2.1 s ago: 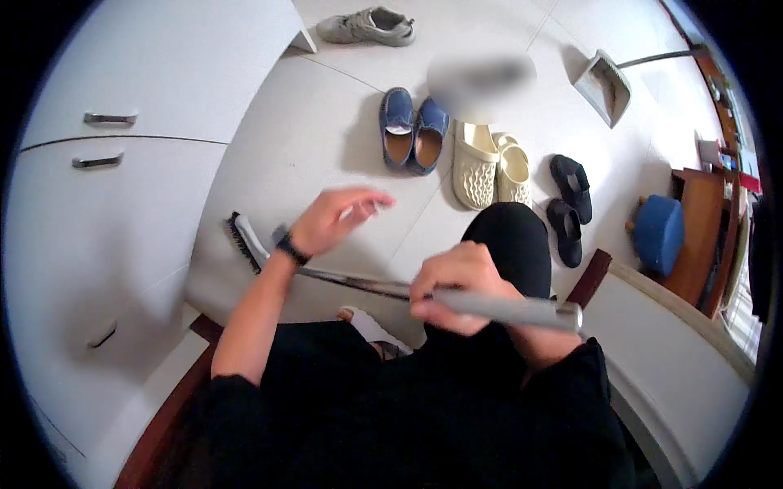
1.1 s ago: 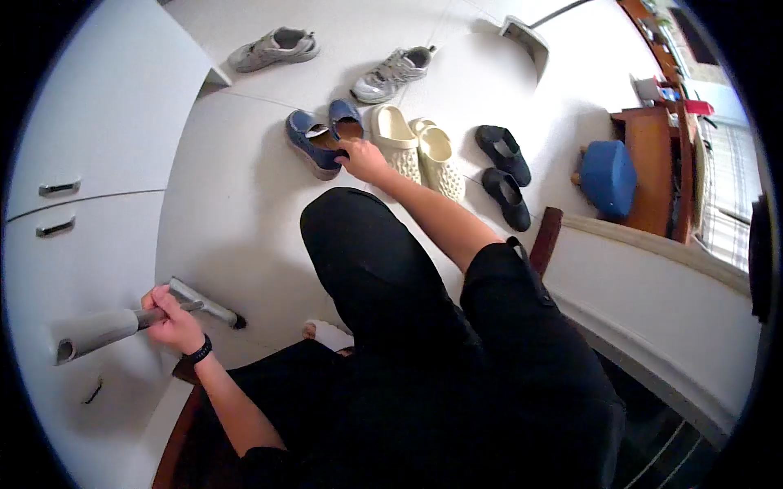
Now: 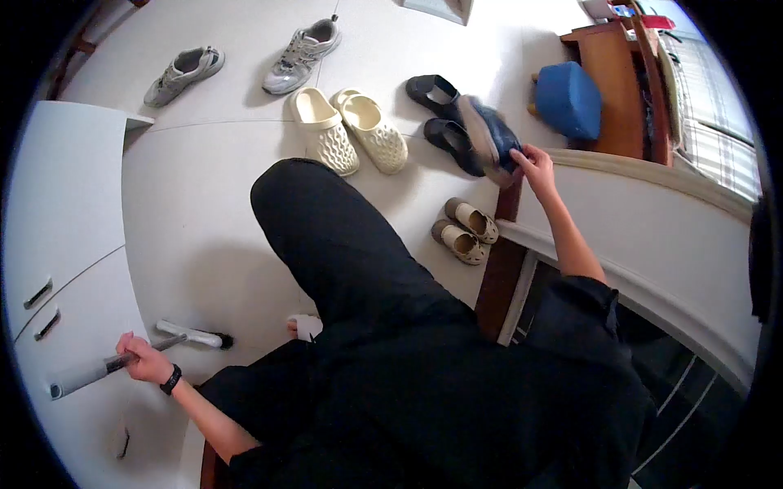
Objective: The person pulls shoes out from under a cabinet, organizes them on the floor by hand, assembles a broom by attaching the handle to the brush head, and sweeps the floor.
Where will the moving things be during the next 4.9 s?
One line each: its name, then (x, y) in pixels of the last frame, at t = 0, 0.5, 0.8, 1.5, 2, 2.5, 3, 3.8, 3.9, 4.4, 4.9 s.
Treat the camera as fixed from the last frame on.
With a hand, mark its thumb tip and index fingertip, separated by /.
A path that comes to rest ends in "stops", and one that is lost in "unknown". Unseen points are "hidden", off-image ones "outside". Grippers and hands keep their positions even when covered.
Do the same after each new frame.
gray broom with metal handle: (141, 353) (145, 347) (142, 351) (147, 363) (146, 364) (146, 372) (147, 376) (150, 379) (150, 379) (157, 374) (152, 371)
pair of blue loafers: (492, 138) (495, 309) (501, 285) (473, 276) stops
pair of black slip-on shoes: (445, 122) (445, 122) (445, 122) (445, 122) (437, 113) (491, 122) (482, 120) stops
pair of cream clogs: (347, 131) (347, 131) (347, 131) (347, 131) (347, 131) (347, 131) (347, 131) (345, 133) (343, 134) (340, 134) (441, 76)
left hand: (126, 335)/(131, 329) (125, 332)/(131, 326) (123, 334)/(131, 330) (123, 353)/(129, 348) (123, 352)/(135, 353) (124, 359)/(134, 359) (125, 364)/(139, 369) (127, 372)/(139, 370) (128, 373)/(139, 369) (132, 374)/(139, 367) (130, 363)/(136, 358)
right hand: (512, 151)/(515, 153) (520, 310)/(514, 303) (494, 302)/(500, 299) (440, 132)/(459, 117) (411, 101)/(423, 93) (485, 115)/(493, 113) (353, 105)/(339, 89) (386, 140)/(373, 130) (384, 141)/(364, 125) (340, 133)/(329, 119) (456, 64)/(464, 62)

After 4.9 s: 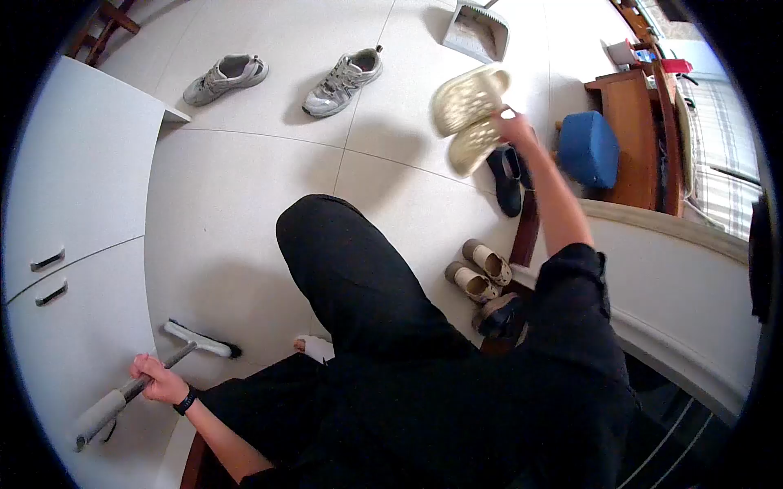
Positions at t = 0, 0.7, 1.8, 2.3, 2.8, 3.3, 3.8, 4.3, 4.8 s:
gray broom with metal handle: (159, 370) (214, 324) (167, 367) (233, 338) outside outside (159, 415) (147, 253) (187, 220)
pair of cream clogs: (473, 119) (528, 72) stops
left hand: (137, 358)/(144, 354) (221, 313)/(218, 307) (181, 344)/(181, 347) (290, 338)/(291, 340) outside outside (203, 427)/(212, 430) (217, 267)/(234, 273) (270, 315)/(278, 329)
right hand: (492, 111)/(499, 110) (198, 386)/(141, 274) (187, 361)/(197, 364) (342, 448)/(343, 458) outside outside (448, 481)/(456, 472) (589, 297)/(579, 313) (603, 271)/(594, 291)

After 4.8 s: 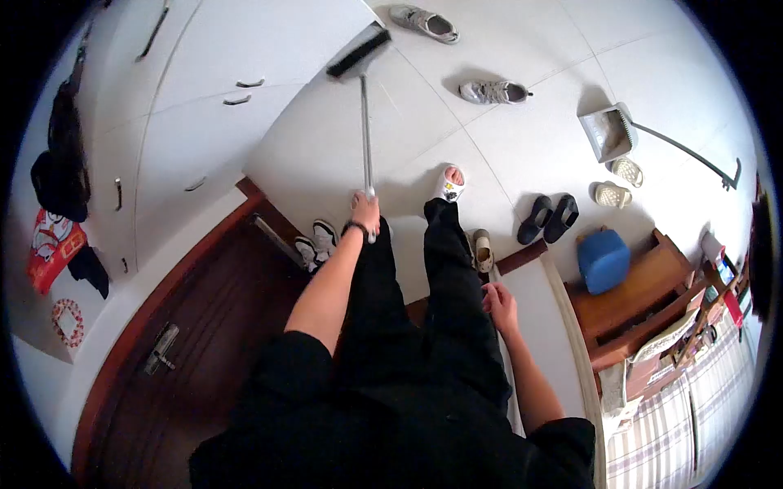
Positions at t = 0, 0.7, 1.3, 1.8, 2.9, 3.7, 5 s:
gray broom with metal handle: (366, 125) (370, 134) (271, 223) (295, 228) (334, 204) (415, 173) (597, 77)
left hand: (376, 193)/(372, 199) (379, 200)/(373, 207) (285, 274)/(290, 281) (326, 260)/(330, 268) (369, 226)/(371, 231) (424, 209)/(434, 219) (485, 68)/(478, 71)
right hand: (490, 283)/(484, 287) (502, 284)/(497, 289) (460, 277)/(458, 282) (384, 301)/(387, 303) (494, 283)/(491, 283) (550, 233)/(544, 233) (595, 114)/(589, 119)

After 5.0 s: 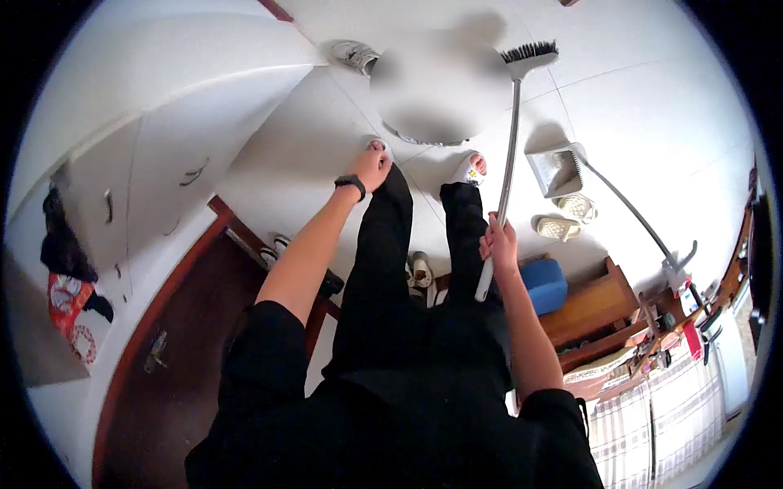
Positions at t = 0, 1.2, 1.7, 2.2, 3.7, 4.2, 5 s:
gray broom with metal handle: (510, 165) (507, 137) (512, 139) (525, 157) (315, 238) (321, 253) (314, 306)
gray sneaker: (356, 57) (434, 109) (435, 111) (398, 133) (363, 267) stops
gray sneaker: (431, 136) (431, 136) (434, 137) (424, 159) (365, 285) stops
left hand: (391, 154)/(386, 154) (457, 127)/(461, 118) (468, 121)/(457, 119) (420, 170)/(410, 160) (390, 272)/(390, 275) (360, 320)/(363, 320) (345, 357)/(349, 353)
right hand: (492, 212)/(487, 214) (483, 187)/(476, 185) (489, 185)/(483, 183) (508, 218)/(500, 215) (337, 264)/(344, 258) (353, 262)/(366, 253) (339, 304)/(341, 298)

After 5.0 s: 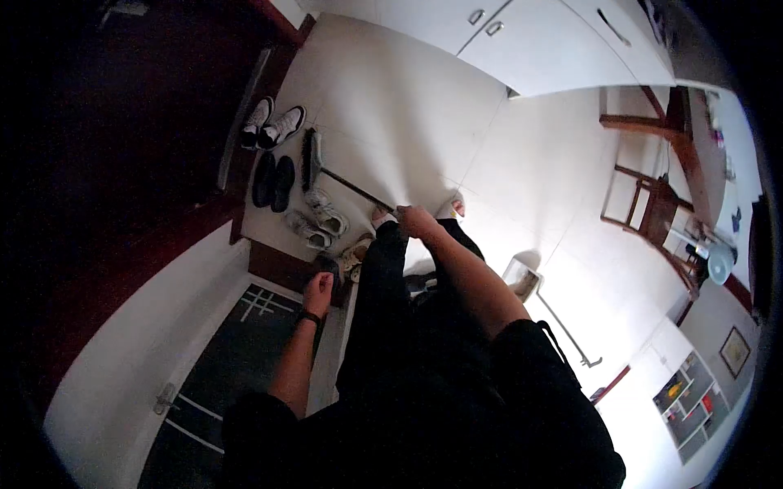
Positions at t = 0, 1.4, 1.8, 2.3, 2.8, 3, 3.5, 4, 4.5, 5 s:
gray broom with metal handle: (357, 191) (579, 239) (547, 162) (584, 205) (610, 172) (609, 161) (616, 243) (626, 158) (619, 180) (620, 273)
left hand: (333, 272)/(331, 272) (536, 256)/(531, 253) (525, 229)/(521, 226) (543, 229)/(538, 227) (599, 240)/(595, 238) (594, 245)/(589, 242) (604, 247)/(600, 244) (604, 250)/(599, 247) (603, 250)/(599, 247) (615, 260)/(611, 257)
right hand: (403, 216)/(403, 213) (586, 297)/(586, 290) (566, 212)/(565, 199) (600, 251)/(598, 242) (623, 214)/(620, 206) (621, 201)/(618, 192) (623, 284)/(622, 278) (631, 198)/(629, 188) (623, 220)/(623, 211) (619, 311)/(620, 304)

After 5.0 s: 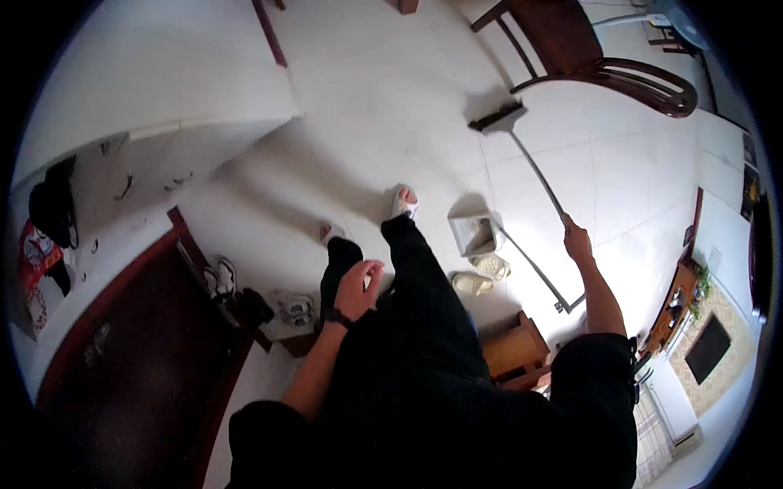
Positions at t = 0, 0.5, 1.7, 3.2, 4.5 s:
gray broom with metal handle: (536, 171) (402, 182) (490, 211) (195, 286) (176, 266)
left hand: (381, 268)/(380, 263) (382, 282)/(382, 277) (388, 280)/(390, 275) (217, 308)/(222, 311) (189, 296)/(188, 294)
right hand: (567, 223)/(564, 211) (468, 213)/(455, 200) (526, 285)/(524, 266) (273, 335)/(276, 332) (227, 350)/(230, 347)

